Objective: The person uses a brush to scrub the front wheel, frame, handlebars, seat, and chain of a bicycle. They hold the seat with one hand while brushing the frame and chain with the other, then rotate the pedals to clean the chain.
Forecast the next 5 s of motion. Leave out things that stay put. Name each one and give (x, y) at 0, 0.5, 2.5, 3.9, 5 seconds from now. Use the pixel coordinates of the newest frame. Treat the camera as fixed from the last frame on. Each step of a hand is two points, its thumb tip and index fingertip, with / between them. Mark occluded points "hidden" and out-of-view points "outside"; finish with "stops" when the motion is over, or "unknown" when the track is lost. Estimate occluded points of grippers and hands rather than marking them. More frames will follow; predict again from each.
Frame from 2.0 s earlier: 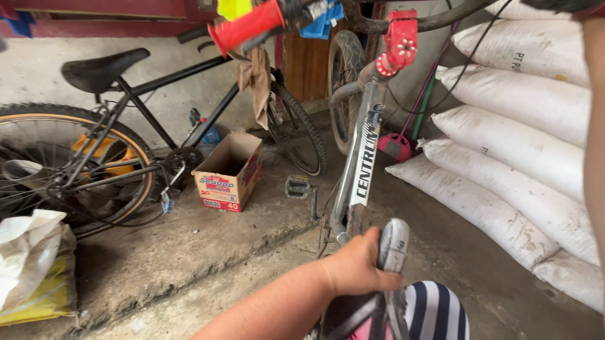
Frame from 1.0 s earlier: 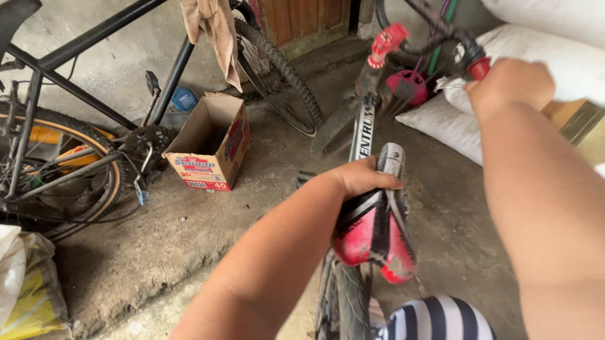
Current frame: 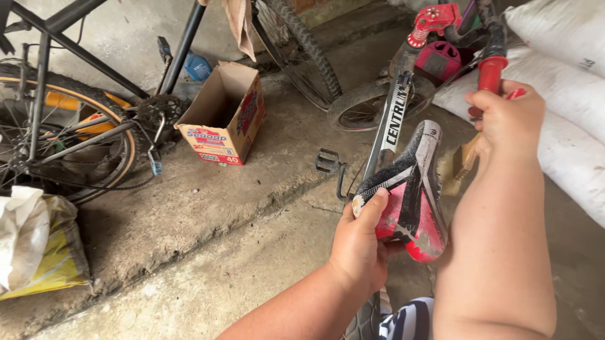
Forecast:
small Centrum bicycle with red grips: (389, 146) (385, 138) (178, 225) (162, 237) (157, 239)
wooden paintbrush with red tip: (470, 151) (471, 134) hidden (240, 247) (182, 145)
left hand: (381, 191)/(385, 192) (370, 191)/(366, 185) outside outside outside
right hand: (470, 95)/(482, 88) (484, 77)/(503, 59) unknown

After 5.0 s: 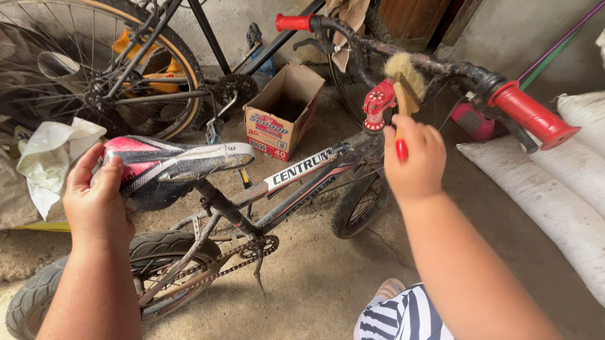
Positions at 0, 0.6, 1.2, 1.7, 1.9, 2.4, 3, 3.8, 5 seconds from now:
wooden paintbrush with red tip: (404, 102) (369, 148) (418, 107) (418, 103) (423, 108) (399, 141) (406, 130) (403, 136) (406, 131)
left hand: (115, 156)/(103, 142) (110, 154)/(102, 140) (102, 156)/(99, 141) (103, 156)/(99, 143) (103, 158)/(98, 143) (101, 157)/(98, 143) (99, 158)/(94, 144) (104, 157)/(99, 142) (104, 156)/(99, 142)
right hand: (373, 138)/(378, 130) (385, 156)/(387, 152) (412, 130)/(417, 126) (413, 127)/(415, 121) (420, 126)/(421, 121) (428, 138)/(426, 134) (436, 127)/(431, 128) (404, 141)/(405, 139) (393, 144)/(395, 139)

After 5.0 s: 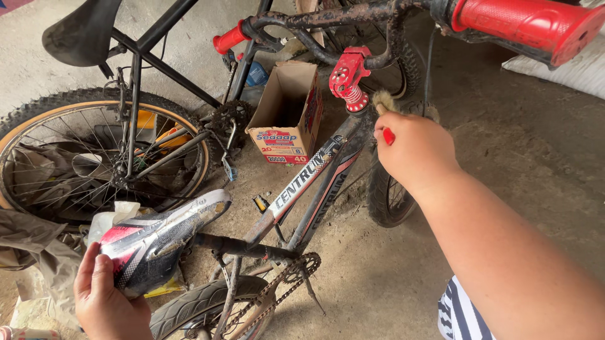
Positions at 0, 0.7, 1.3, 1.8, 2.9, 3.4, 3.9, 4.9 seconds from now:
wooden paintbrush with red tip: (385, 113) (369, 99) (369, 104) (362, 120) (362, 112) (366, 134) (328, 184) (276, 254)
right hand: (375, 134)/(376, 128) (360, 147)/(348, 133) (361, 140)/(352, 128) (353, 152)/(346, 144) (353, 146)/(356, 143) (357, 159)/(360, 158) (332, 212)/(331, 214) (303, 280)/(299, 280)

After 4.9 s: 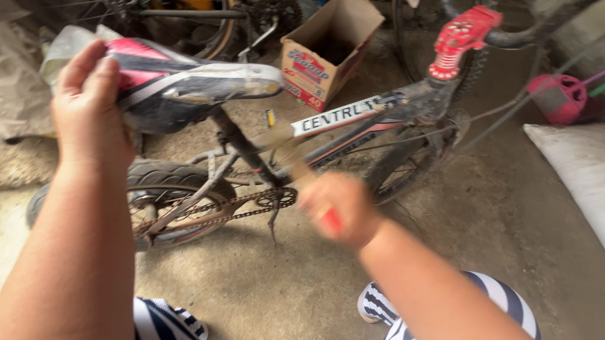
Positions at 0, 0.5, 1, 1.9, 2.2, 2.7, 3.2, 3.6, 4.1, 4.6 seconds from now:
small Centrum bicycle with red grips: (306, 127) (306, 132) (307, 136) (310, 129) (313, 125) (312, 121) (316, 116) (313, 119) stops
wooden paintbrush with red tip: (301, 170) (294, 172) (342, 147) (416, 146) (420, 137) (453, 120) (460, 110) (471, 100) (466, 88) (425, 111)
left hand: (111, 61)/(102, 41) (127, 72)/(117, 51) (129, 71)/(120, 51) (117, 62)/(114, 42) (116, 60)/(111, 40) (112, 56)/(113, 35) (115, 51)/(118, 29) (114, 57)/(116, 33) (114, 56)/(112, 35) (111, 57)/(111, 36)
right hand: (314, 206)/(313, 204) (299, 206)/(297, 214) (333, 188)/(331, 186) (407, 155)/(412, 153) (408, 147)/(413, 146) (434, 131)/(439, 129) (444, 115)/(449, 112) (448, 112)/(454, 107) (445, 112)/(453, 101) (403, 129)/(412, 128)

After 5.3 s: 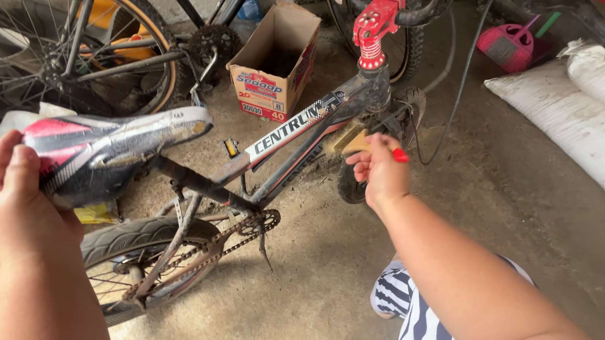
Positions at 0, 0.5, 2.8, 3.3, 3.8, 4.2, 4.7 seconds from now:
wooden paintbrush with red tip: (357, 143) (295, 209) (285, 207) (343, 163) (319, 180) (339, 166) (346, 163)
right hand: (386, 131)/(378, 133) (302, 205)/(301, 201) (300, 216)/(297, 210) (361, 147)/(345, 158) (337, 164)/(330, 171) (356, 155)/(341, 162) (359, 157)/(342, 160)

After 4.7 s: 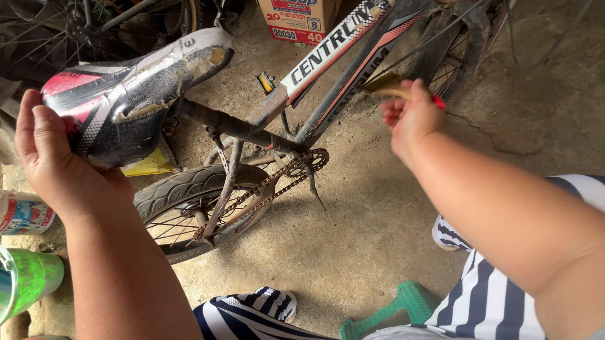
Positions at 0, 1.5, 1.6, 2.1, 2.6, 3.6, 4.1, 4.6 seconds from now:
small Centrum bicycle with red grips: (295, 78) (289, 68) (292, 70) (291, 78) (297, 79) (286, 90) (279, 98) (281, 105)
wooden paintbrush with red tip: (397, 92) (436, 20) (442, 23) (420, 56) (401, 89) (312, 138) (329, 142) (316, 154)
left hand: (40, 117)/(35, 96) (36, 100)/(28, 77) (38, 99)/(32, 77) (40, 109)/(35, 89) (41, 107)/(37, 91) unknown
right hand: (413, 81)/(392, 88) (461, 16)/(443, 28) (453, 20)/(443, 28) (441, 46)/(435, 55) (429, 70)/(406, 84) (328, 97)/(322, 126) (334, 115)/(339, 127) (320, 131)/(323, 143)

